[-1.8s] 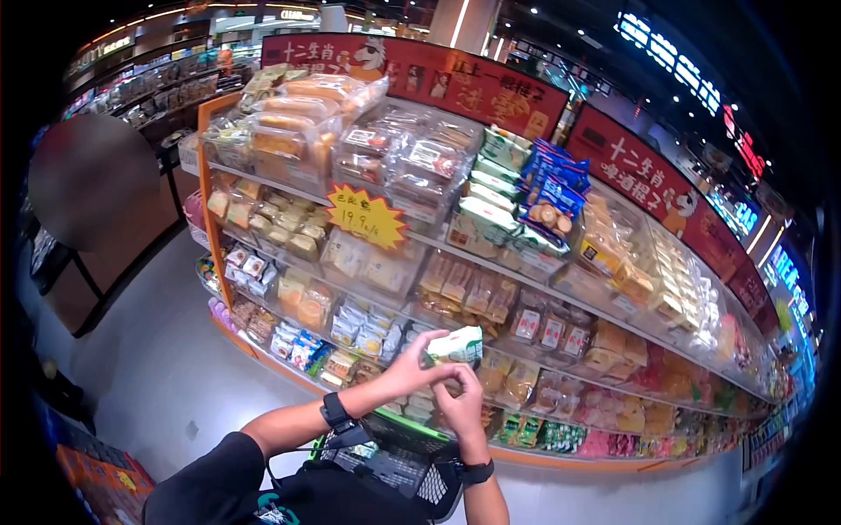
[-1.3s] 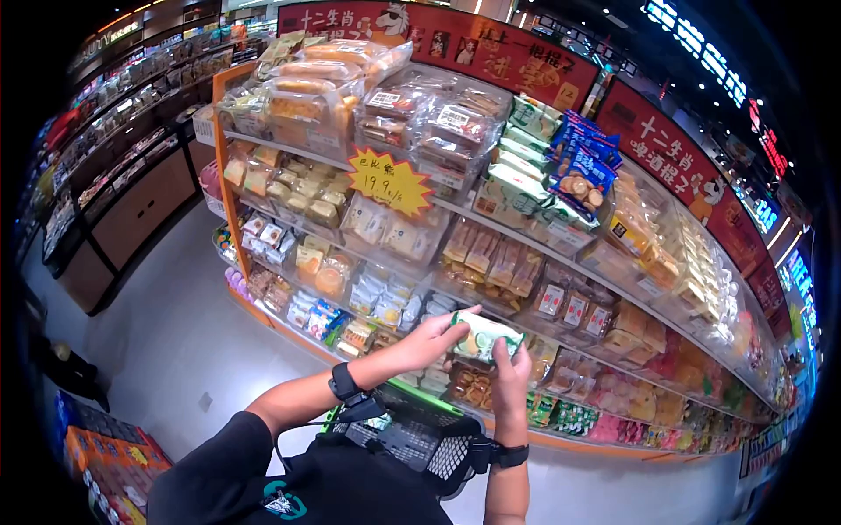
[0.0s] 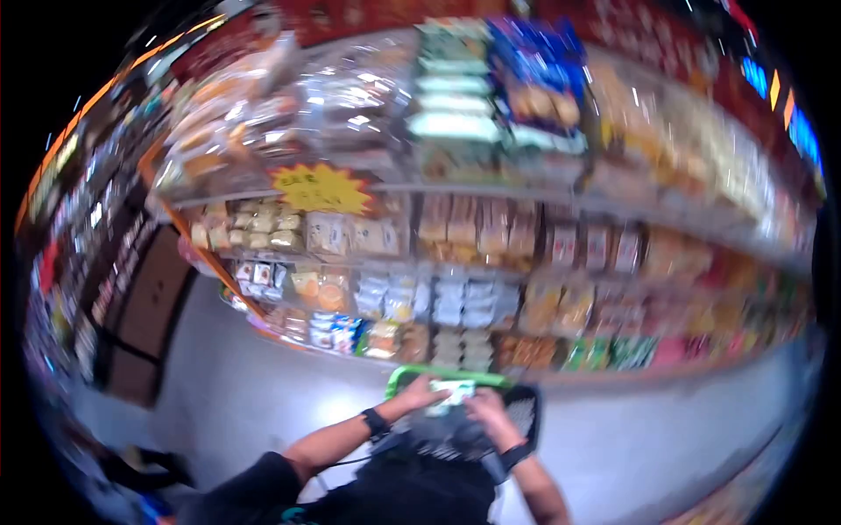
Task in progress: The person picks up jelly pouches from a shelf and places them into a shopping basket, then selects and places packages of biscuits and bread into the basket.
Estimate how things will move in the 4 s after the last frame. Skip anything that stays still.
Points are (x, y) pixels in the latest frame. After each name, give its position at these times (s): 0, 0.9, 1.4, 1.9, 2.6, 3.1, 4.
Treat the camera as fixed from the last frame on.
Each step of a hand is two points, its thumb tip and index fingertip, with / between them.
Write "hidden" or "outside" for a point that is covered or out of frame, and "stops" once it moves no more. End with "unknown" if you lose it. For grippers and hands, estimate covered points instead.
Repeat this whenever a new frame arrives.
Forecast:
green and white snack packet: (451, 392) (431, 425) (428, 414) stops
green and white snack packet: (451, 126) (451, 126) (451, 126) (451, 126) (451, 126) (451, 122) (457, 86)
left hand: (450, 393)/(437, 380) (427, 426)/(423, 422) (429, 430)/(423, 417) (454, 413)/(449, 401) (425, 138)/(441, 102) (408, 129)/(407, 125) (417, 116)/(414, 84)
right hand: (465, 397)/(470, 392) (435, 426)/(437, 427) (435, 436)/(435, 435) (462, 417)/(461, 420) (478, 154)/(485, 128) (475, 139)/(480, 120) (470, 100)/(477, 68)

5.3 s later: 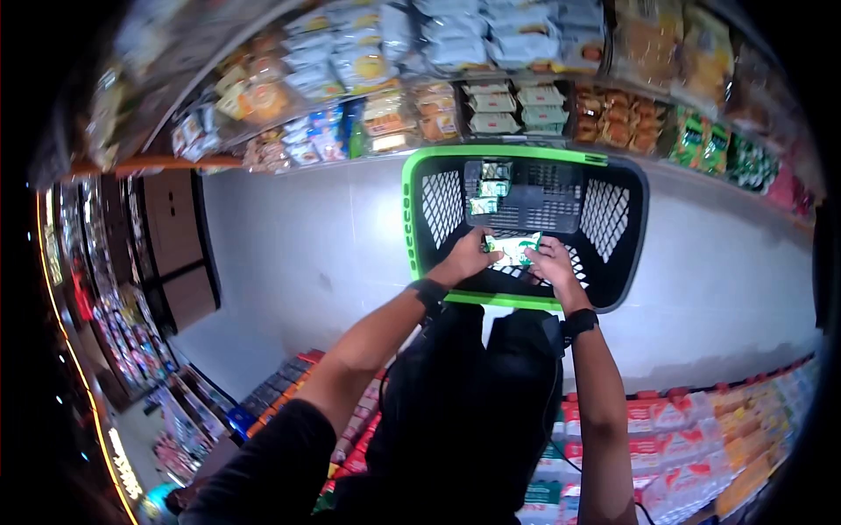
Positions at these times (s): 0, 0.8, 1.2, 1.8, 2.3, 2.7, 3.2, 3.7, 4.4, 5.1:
green and white snack packet: (513, 249) (500, 226) (498, 239) stops
left hand: (500, 258)/(489, 236) (486, 245)/(468, 224) (480, 252)/(478, 244) (488, 235)/(485, 232) (487, 147)/(491, 135) (487, 138)/(488, 130) (491, 139)/(488, 136) (490, 140)/(488, 138) (420, 148)/(428, 135) (418, 149)/(428, 133)
right hand: (525, 250)/(534, 241) (499, 237)/(504, 226) (493, 244)/(499, 237) (500, 234)/(503, 231) (543, 134)/(543, 123) (542, 137)/(543, 130) (555, 148)/(557, 134) (551, 140)/(551, 137) (550, 143)/(552, 138) (553, 149)/(554, 143)

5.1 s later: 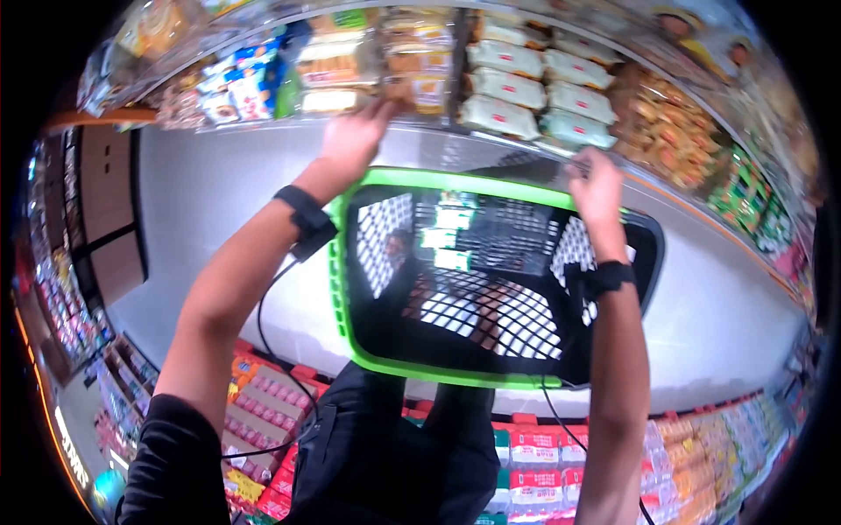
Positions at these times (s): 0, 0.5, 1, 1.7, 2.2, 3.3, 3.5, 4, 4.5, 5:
left hand: (375, 129)/(396, 105) (377, 218)/(389, 191) (312, 399)/(297, 375) (137, 480)/(116, 454) unknown
right hand: (575, 168)/(578, 161) (577, 225)/(594, 204) (510, 410)/(518, 392) unknown

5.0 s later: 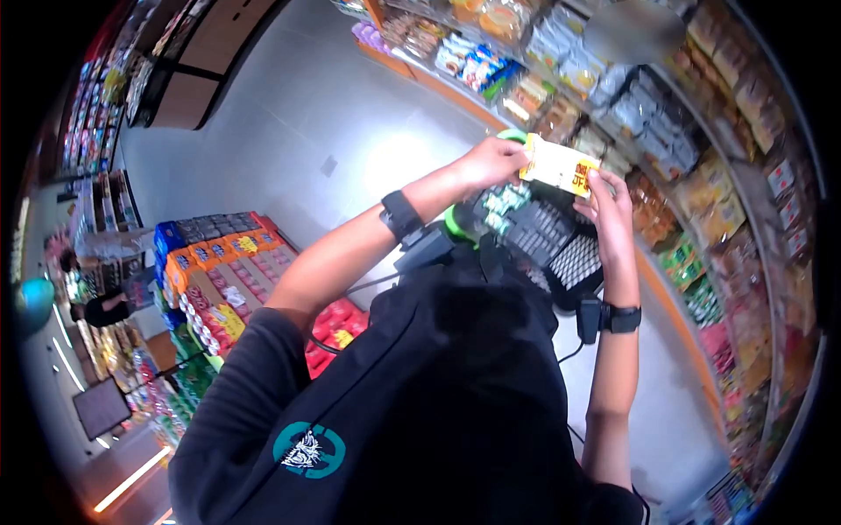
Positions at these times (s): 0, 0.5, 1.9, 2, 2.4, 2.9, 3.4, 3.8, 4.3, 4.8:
yellow and white snack packet: (560, 165) (520, 226) (511, 227) stops
left hand: (532, 155)/(533, 167) (510, 223)/(507, 224) (502, 227)/(501, 223) (515, 225)/(514, 222) (552, 205)/(549, 201) unknown
right hand: (592, 174)/(592, 173) (528, 233)/(529, 236) (527, 242)/(529, 244) (536, 241)/(537, 245) (572, 234)/(568, 231) unknown

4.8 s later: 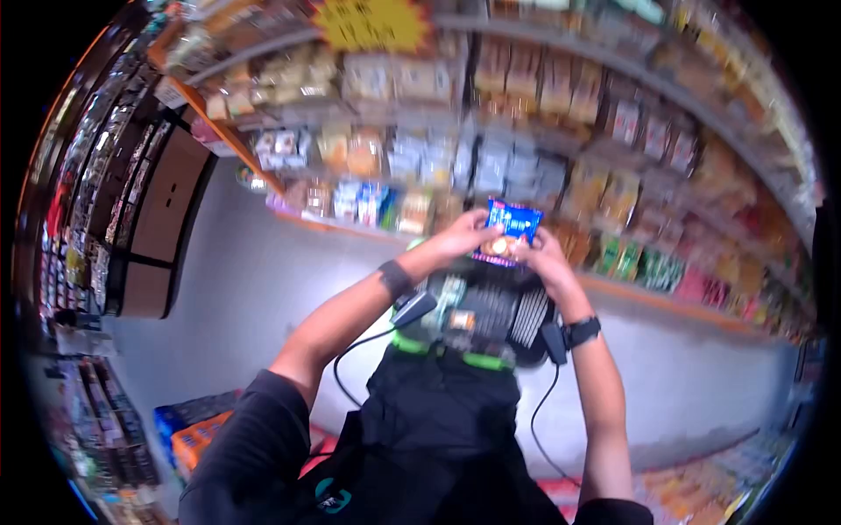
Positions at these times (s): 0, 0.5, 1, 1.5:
blue biscuit bag: (507, 232) (499, 293) (512, 277) (531, 273)
left hand: (502, 222)/(502, 215) (494, 294)/(494, 295) (511, 276)/(510, 277) (508, 281)/(507, 285)
right hand: (512, 239)/(519, 222) (501, 296)/(501, 298) (517, 284)/(517, 284) (505, 291)/(500, 293)

